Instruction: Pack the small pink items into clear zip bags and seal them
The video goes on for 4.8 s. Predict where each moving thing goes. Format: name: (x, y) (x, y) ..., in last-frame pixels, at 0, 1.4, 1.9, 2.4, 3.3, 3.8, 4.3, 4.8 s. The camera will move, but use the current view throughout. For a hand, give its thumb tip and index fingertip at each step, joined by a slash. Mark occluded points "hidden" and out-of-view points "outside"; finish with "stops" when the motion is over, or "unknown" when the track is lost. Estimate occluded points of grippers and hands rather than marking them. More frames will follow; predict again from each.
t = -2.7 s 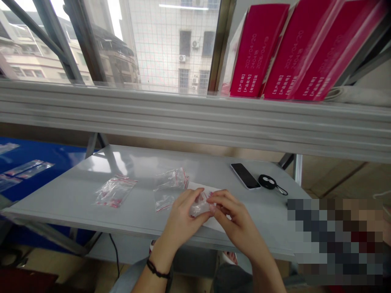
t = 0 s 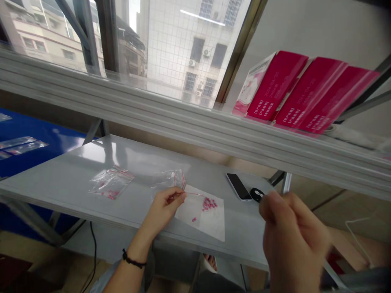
clear zip bag with red seal: (192, 207) (192, 212) (197, 208) (198, 208) (191, 204) (193, 206) (197, 211) (200, 212)
left hand: (186, 198)/(186, 204) (189, 198)/(190, 204) (200, 212)/(200, 194) (205, 209)/(201, 196) (200, 207)/(195, 194) (205, 211)/(198, 197) (206, 215)/(201, 199) (209, 220)/(205, 201)

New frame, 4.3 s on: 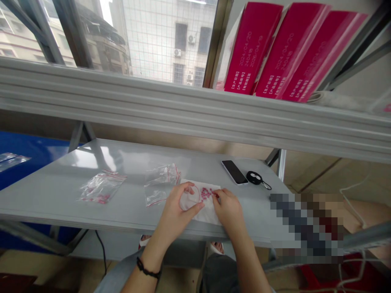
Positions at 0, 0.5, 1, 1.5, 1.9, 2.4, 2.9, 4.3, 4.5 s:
clear zip bag with red seal: (191, 199) (194, 200) (192, 199) (192, 201) (194, 210) (195, 215) (196, 213) hidden (109, 186)
small pink item: (213, 194) (207, 189) (199, 188) (194, 206) (189, 223) (192, 229) (194, 225) hidden (100, 202)
left hand: (200, 202)/(194, 187) (204, 206)/(198, 188) (201, 202)/(197, 188) (197, 202)/(196, 186) (192, 195)/(192, 203) (197, 200)/(198, 207) (196, 199)/(195, 209) unknown
right hand: (216, 195)/(211, 195) (210, 190)/(207, 191) (203, 191)/(196, 190) (204, 197)/(202, 199) (205, 201)/(202, 192) (199, 203)/(198, 210) (197, 201)/(201, 211) (250, 187)/(248, 194) (248, 185)/(246, 195)

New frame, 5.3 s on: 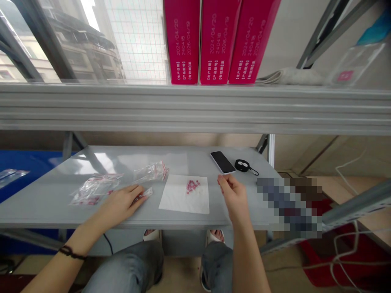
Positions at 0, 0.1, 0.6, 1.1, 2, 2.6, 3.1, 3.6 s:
clear zip bag with red seal: (143, 194) (143, 194) (172, 189) (164, 201) (164, 201) (164, 205) (166, 201) (165, 201)
left hand: (146, 197)/(143, 199) (144, 195)/(142, 199) (172, 185)/(170, 191) (162, 193)/(165, 199) (170, 212)/(173, 186) (175, 216)/(178, 197) (172, 211)/(174, 189) (173, 210)/(174, 191)
right hand: (220, 175)/(220, 186) (219, 176)/(220, 186) (185, 194)/(174, 187) (170, 204)/(164, 202) (178, 211)/(168, 215) (175, 216)/(163, 215) (201, 190)/(192, 187) (203, 193)/(192, 190)

